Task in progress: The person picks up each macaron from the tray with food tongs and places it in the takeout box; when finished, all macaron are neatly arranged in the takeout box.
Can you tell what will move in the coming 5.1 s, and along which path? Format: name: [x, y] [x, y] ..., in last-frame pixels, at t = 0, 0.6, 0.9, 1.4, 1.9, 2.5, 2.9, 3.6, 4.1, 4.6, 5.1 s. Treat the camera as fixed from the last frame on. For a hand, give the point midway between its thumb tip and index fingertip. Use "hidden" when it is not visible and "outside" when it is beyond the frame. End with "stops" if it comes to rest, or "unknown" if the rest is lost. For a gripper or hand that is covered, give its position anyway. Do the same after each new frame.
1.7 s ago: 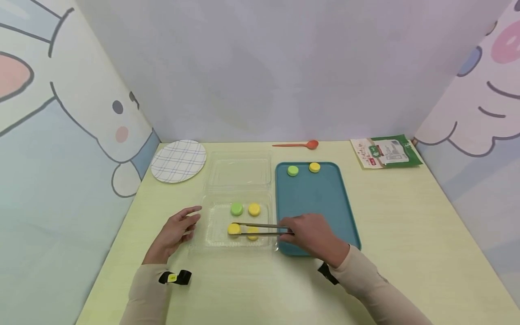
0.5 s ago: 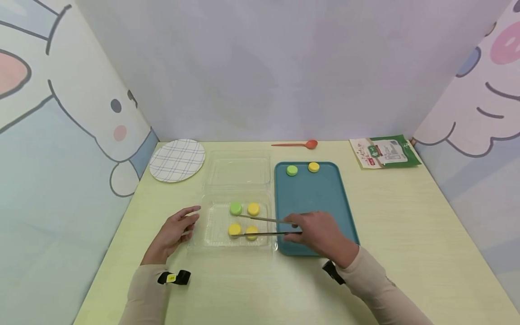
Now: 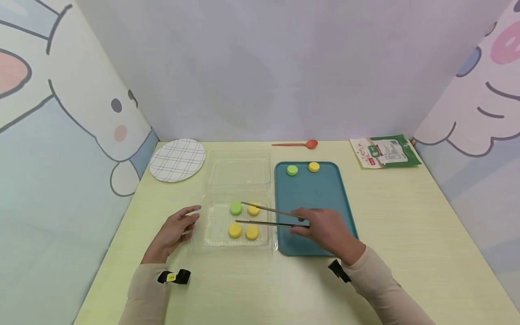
metal food tongs: [275, 218] [287, 205] [298, 199] [320, 191] [331, 187] [337, 184] [337, 184] [337, 184] [334, 181] [325, 183] [314, 189]
yellow macaron: [314, 166] [314, 166] [314, 166] [314, 166] [314, 166] [314, 166] [314, 166] [314, 167] [309, 165] [296, 166] [279, 172]
right hand: [292, 228] [304, 219] [317, 213] [335, 205] [346, 202] [352, 199] [351, 199] [351, 199] [348, 197] [340, 197] [329, 203]

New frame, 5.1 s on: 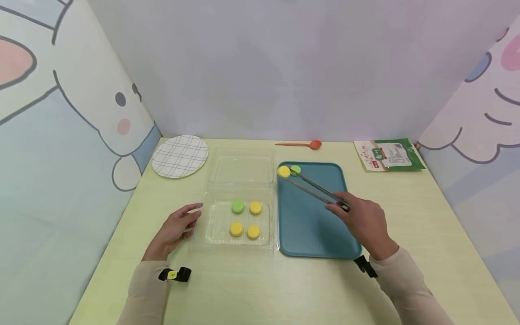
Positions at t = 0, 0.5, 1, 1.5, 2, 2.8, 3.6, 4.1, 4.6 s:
metal food tongs: [318, 190] [303, 199] [286, 206] [273, 208] [261, 211] [251, 208] [251, 208] [252, 209] [261, 206]
yellow macaron: [284, 172] [267, 183] [250, 194] [238, 200] [227, 206] [221, 206] stops
right hand: [332, 205] [320, 213] [304, 219] [289, 220] [275, 221] [261, 217] [263, 216] [268, 218] [278, 216]

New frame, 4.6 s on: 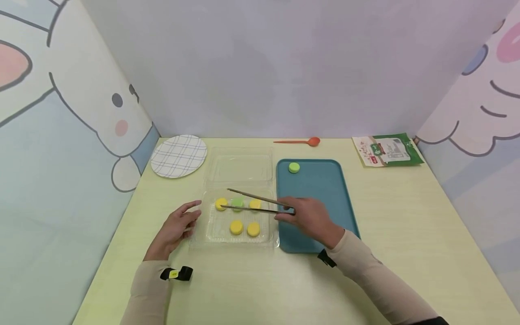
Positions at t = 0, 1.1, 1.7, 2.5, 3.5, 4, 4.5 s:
metal food tongs: [260, 204] [297, 186] [316, 179] [318, 178] [317, 178] [312, 180] [302, 188]
green macaron: [294, 167] [294, 167] [294, 167] [293, 167] [290, 165] [282, 166] [270, 175]
right hand: [277, 214] [314, 200] [331, 192] [333, 191] [332, 191] [327, 193] [318, 201]

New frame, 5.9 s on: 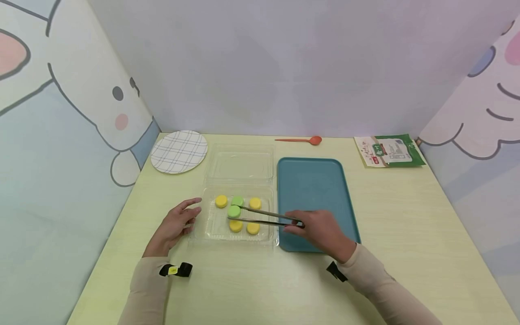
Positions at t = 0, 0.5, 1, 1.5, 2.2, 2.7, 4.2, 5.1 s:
metal food tongs: [269, 218] [256, 224] [249, 226] [248, 226] [257, 221] [277, 208] [371, 193] [371, 199]
green macaron: [234, 212] [222, 219] [218, 224] stops
right hand: [285, 229] [271, 233] [262, 236] [263, 234] [274, 229] [293, 220] [387, 214] [383, 227]

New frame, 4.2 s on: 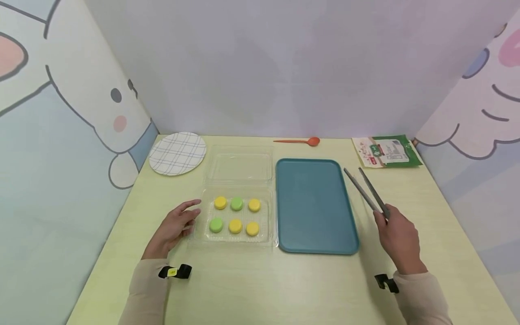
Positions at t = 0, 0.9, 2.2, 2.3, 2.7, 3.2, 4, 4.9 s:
metal food tongs: [370, 193] [369, 199] [369, 208] stops
left hand: [196, 207] [196, 207] [196, 183] [198, 181] [204, 171] [205, 166] [198, 165] [191, 184]
right hand: [385, 214] [382, 227] [294, 171] [286, 168] [274, 173] [273, 161] [276, 159] [278, 190]

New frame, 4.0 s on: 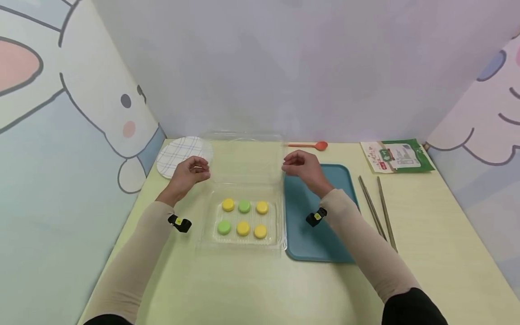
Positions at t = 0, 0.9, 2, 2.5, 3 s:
clear plastic takeout box: [245, 199] [242, 213] [243, 218] [244, 217] [244, 206]
left hand: [206, 169] [198, 188] [197, 227] [202, 241] [201, 226]
right hand: [284, 164] [286, 195] [287, 227] [285, 240] [282, 230]

